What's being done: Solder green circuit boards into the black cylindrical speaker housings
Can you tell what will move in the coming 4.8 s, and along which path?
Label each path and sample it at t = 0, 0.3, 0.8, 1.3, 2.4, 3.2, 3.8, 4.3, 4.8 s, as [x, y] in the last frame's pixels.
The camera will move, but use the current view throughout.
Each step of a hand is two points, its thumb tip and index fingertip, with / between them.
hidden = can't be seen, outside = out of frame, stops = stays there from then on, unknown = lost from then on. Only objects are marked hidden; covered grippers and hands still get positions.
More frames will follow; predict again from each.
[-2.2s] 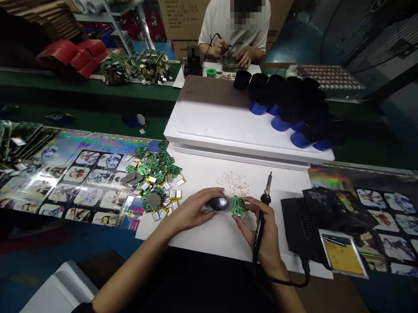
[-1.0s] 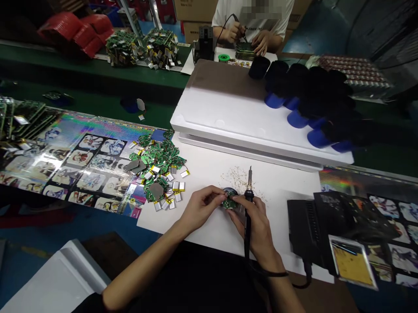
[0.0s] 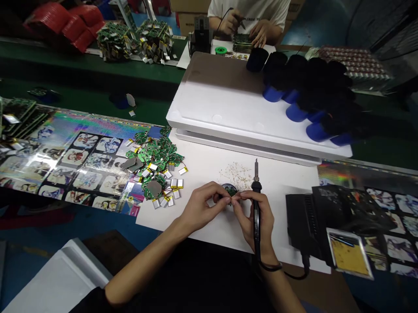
black soldering iron: [257, 207] [272, 208] [289, 212] [272, 221] [280, 220] [250, 211] [271, 212] [267, 245] [263, 243]
right hand: [234, 201]/[241, 196] [251, 202]/[254, 194] [284, 206]/[278, 201] [260, 211]/[260, 212] [269, 210]/[269, 213] [232, 206]/[236, 194] [266, 211]/[265, 195] [257, 238]/[256, 233] [253, 235]/[253, 231]

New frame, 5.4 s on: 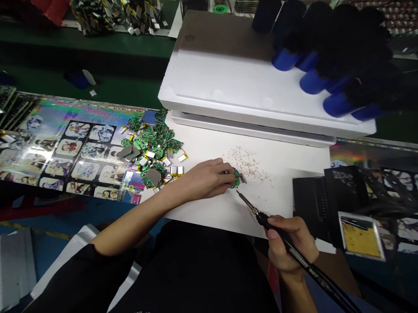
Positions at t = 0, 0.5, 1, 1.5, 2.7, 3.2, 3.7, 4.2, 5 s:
black soldering iron: [277, 231] [296, 225] [274, 188] [270, 186] [276, 187] [280, 190] [276, 192] [291, 202] [274, 206]
black and blue speaker housing: [233, 177] [233, 177] [232, 175] [195, 167] [104, 71] stops
round green circuit board: [235, 179] [235, 178] [235, 177] [196, 168] [100, 61] stops
black and blue speaker housing: [286, 54] [286, 54] [286, 54] [286, 54] [286, 54] [293, 53] [220, 185] stops
round green circuit board: hidden hidden hidden hidden hidden hidden hidden [160, 134] [232, 179]
left hand: [231, 184]/[229, 185] [231, 184]/[230, 186] [229, 189]/[228, 185] [186, 182]/[180, 180] [250, 61]/[264, 41] [284, 75]/[286, 64] [212, 196]/[217, 193] [165, 134]/[163, 131] [235, 182]/[224, 179]
right hand: [267, 226]/[267, 221] [289, 216]/[293, 213] [265, 181]/[268, 178] [261, 181]/[264, 178] [268, 183]/[271, 173] [271, 185]/[275, 175] [263, 186]/[269, 178] [289, 202]/[286, 184] [231, 197]/[256, 193]

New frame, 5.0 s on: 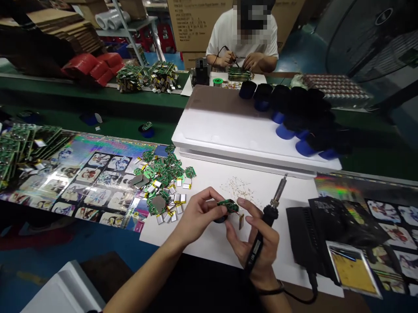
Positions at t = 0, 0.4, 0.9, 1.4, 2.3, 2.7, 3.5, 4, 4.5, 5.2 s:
black soldering iron: [263, 231] [270, 238] [282, 235] [288, 236] [248, 227] [249, 224] [252, 220] [255, 222] [253, 221] [248, 221]
black and blue speaker housing: [221, 214] [220, 213] [219, 212] [229, 211] [229, 204] stops
round green circuit board: [228, 206] [236, 209] [251, 220] [257, 217] [229, 213] [230, 210] [230, 206] stops
left hand: [230, 208]/[222, 206] [238, 214]/[225, 212] [214, 216]/[215, 197] [234, 219]/[235, 206] [225, 203]/[223, 205] [229, 208]/[226, 209] [227, 215]/[230, 215] [226, 213]/[228, 213] [228, 215]/[228, 213] [227, 211]/[225, 213]
right hand: [229, 224]/[247, 218] [235, 225]/[252, 227] [247, 233]/[266, 223] [253, 229]/[272, 221] [235, 224]/[233, 213] [232, 220]/[234, 209] [231, 216]/[238, 206] [231, 214]/[240, 208] [231, 214]/[239, 207] [229, 216]/[232, 210]

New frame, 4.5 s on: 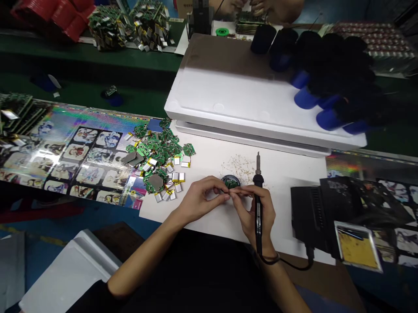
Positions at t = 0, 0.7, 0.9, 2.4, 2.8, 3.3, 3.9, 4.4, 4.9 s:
black soldering iron: [258, 202] [252, 201] [252, 202] [291, 209] [286, 211] [279, 212] [276, 211] stops
left hand: [230, 195]/[230, 193] [228, 191]/[226, 193] [228, 188]/[225, 188] stops
right hand: [233, 194]/[243, 187] [231, 196]/[234, 190] [232, 196]/[235, 190] [294, 208]/[294, 187] [278, 202]/[271, 200] [266, 204]/[266, 203] [262, 204]/[262, 203] stops

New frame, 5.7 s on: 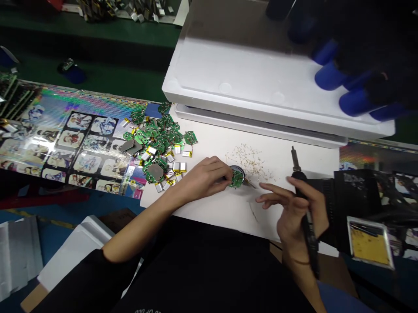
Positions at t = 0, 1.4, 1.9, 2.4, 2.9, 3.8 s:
black soldering iron: [303, 200] [258, 191] [295, 208] [284, 230] stops
left hand: [231, 181]/[231, 183] [234, 182]/[236, 181] [238, 182]/[237, 180] stops
right hand: [298, 196]/[286, 180] [241, 185]/[241, 176] [294, 208]/[292, 186] [273, 220]/[274, 216] [268, 217]/[269, 212] [272, 218]/[271, 214]

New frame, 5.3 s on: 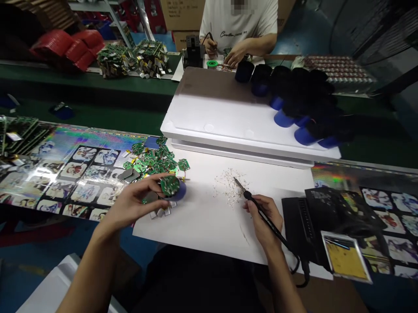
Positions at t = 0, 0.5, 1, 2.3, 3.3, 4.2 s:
black soldering iron: [260, 209] [264, 209] [266, 210] [271, 210] [285, 227] [267, 223]
black and blue speaker housing: [175, 189] [139, 128] [153, 123] [134, 118] stops
round green circuit board: [170, 185] [132, 123] [154, 117] [136, 115] stops
black and blue speaker housing: [260, 86] [260, 86] [260, 86] [229, 180] [208, 198] hidden
round green circuit board: hidden hidden hidden hidden [184, 164] [238, 207]
left hand: [169, 201]/[160, 199] [141, 136]/[131, 135] [161, 127]/[154, 123] [222, 188]/[218, 178] [182, 166]/[180, 160] [221, 203]/[217, 197]
right hand: [248, 202]/[252, 197] [255, 202]/[258, 199] [258, 202]/[261, 200] [263, 207]/[259, 198] [267, 216]/[271, 209] [233, 219]/[253, 212]

